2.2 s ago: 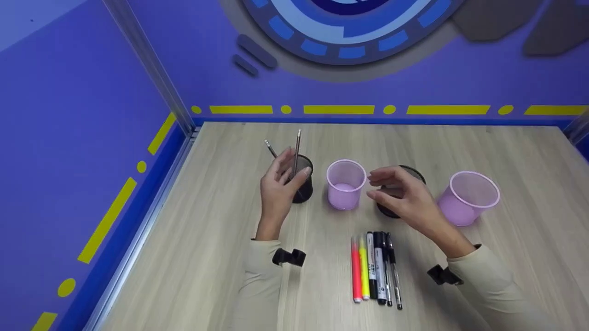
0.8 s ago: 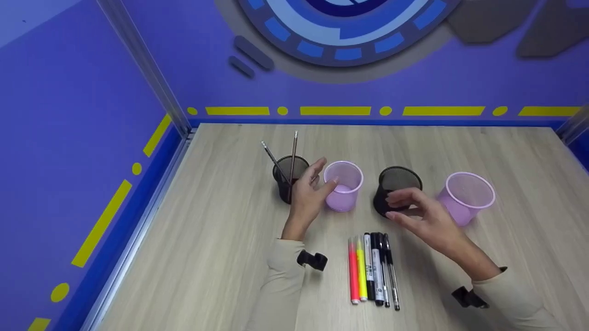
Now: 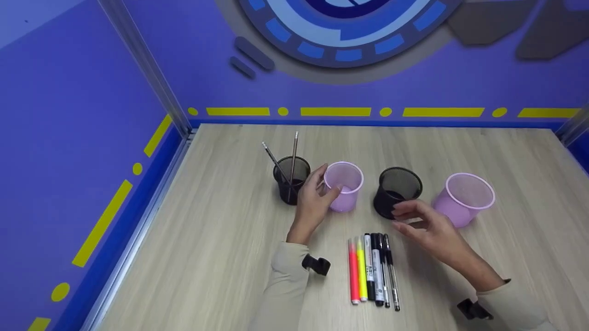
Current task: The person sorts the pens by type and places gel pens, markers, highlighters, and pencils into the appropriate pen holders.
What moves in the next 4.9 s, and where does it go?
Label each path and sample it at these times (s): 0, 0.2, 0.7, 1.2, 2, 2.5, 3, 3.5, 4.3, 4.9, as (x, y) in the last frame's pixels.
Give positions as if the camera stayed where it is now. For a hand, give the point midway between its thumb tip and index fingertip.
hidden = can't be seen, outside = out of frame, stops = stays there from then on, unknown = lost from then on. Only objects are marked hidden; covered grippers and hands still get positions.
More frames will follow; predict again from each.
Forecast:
black gel pen: (392, 270) (392, 270) (392, 270) (392, 271) (405, 265) (405, 265) (405, 264) (403, 256) (399, 233) (396, 228)
right hand: (396, 221) (397, 223) (393, 238) (389, 250) (395, 248) (396, 249) (393, 249) (392, 244) (401, 223) (402, 224)

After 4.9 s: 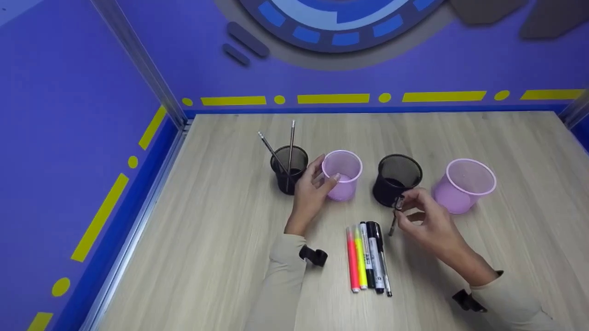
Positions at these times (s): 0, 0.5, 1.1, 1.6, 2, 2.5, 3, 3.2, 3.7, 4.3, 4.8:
black gel pen: (395, 216) (394, 216) (389, 194) (383, 177) (378, 169) (371, 156) (363, 147) (361, 146) (349, 153) (346, 159) (343, 164)
right hand: (401, 212) (402, 213) (395, 188) (390, 170) (386, 161) (380, 148) (370, 138) (367, 137) (354, 144) (351, 151) (349, 155)

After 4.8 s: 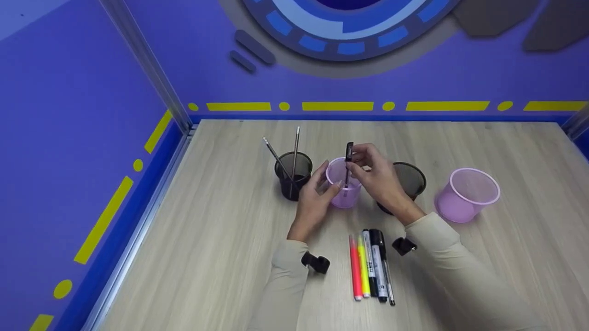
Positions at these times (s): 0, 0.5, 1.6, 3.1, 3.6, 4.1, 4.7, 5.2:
right hand: (352, 162) (349, 167) (351, 168) (367, 203) (374, 217) (381, 226) (385, 239) (384, 241)

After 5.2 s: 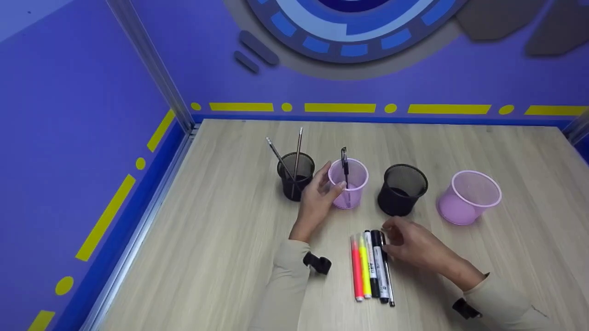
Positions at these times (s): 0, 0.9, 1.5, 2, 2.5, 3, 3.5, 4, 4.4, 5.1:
black gel pen: (387, 268) (409, 260) (403, 243) (392, 224) (390, 225) (389, 214) (383, 188) (371, 167) (362, 157) (350, 170)
right hand: (386, 242) (392, 241) (394, 225) (399, 217) (397, 223) (394, 215) (386, 187) (376, 166) (366, 155) (351, 165)

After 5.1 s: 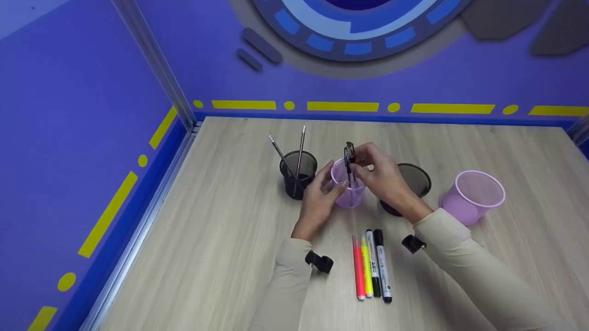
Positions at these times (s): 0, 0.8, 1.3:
black gel pen: (352, 169) (351, 176) (343, 178)

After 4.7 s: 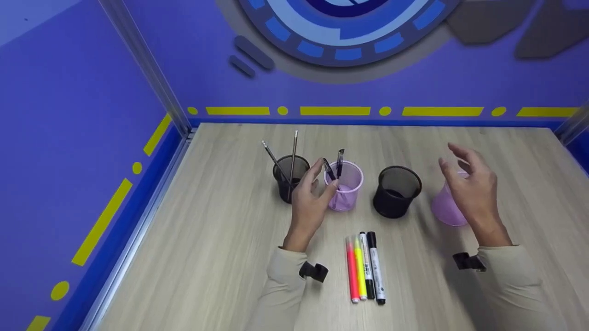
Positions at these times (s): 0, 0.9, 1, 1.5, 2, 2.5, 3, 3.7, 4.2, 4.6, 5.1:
pink-red highlighter: (352, 270) (352, 270) (352, 270) (352, 270) (352, 270) (352, 270) (352, 270) (352, 270) (352, 270) (353, 270) (342, 261)
left hand: (332, 174) (337, 176) (338, 177) (337, 178) (336, 177) (337, 177) (349, 186) (354, 199) (354, 228) (350, 245) (351, 240)
right hand: (447, 156) (489, 164) (490, 166) (485, 178) (481, 181) stops

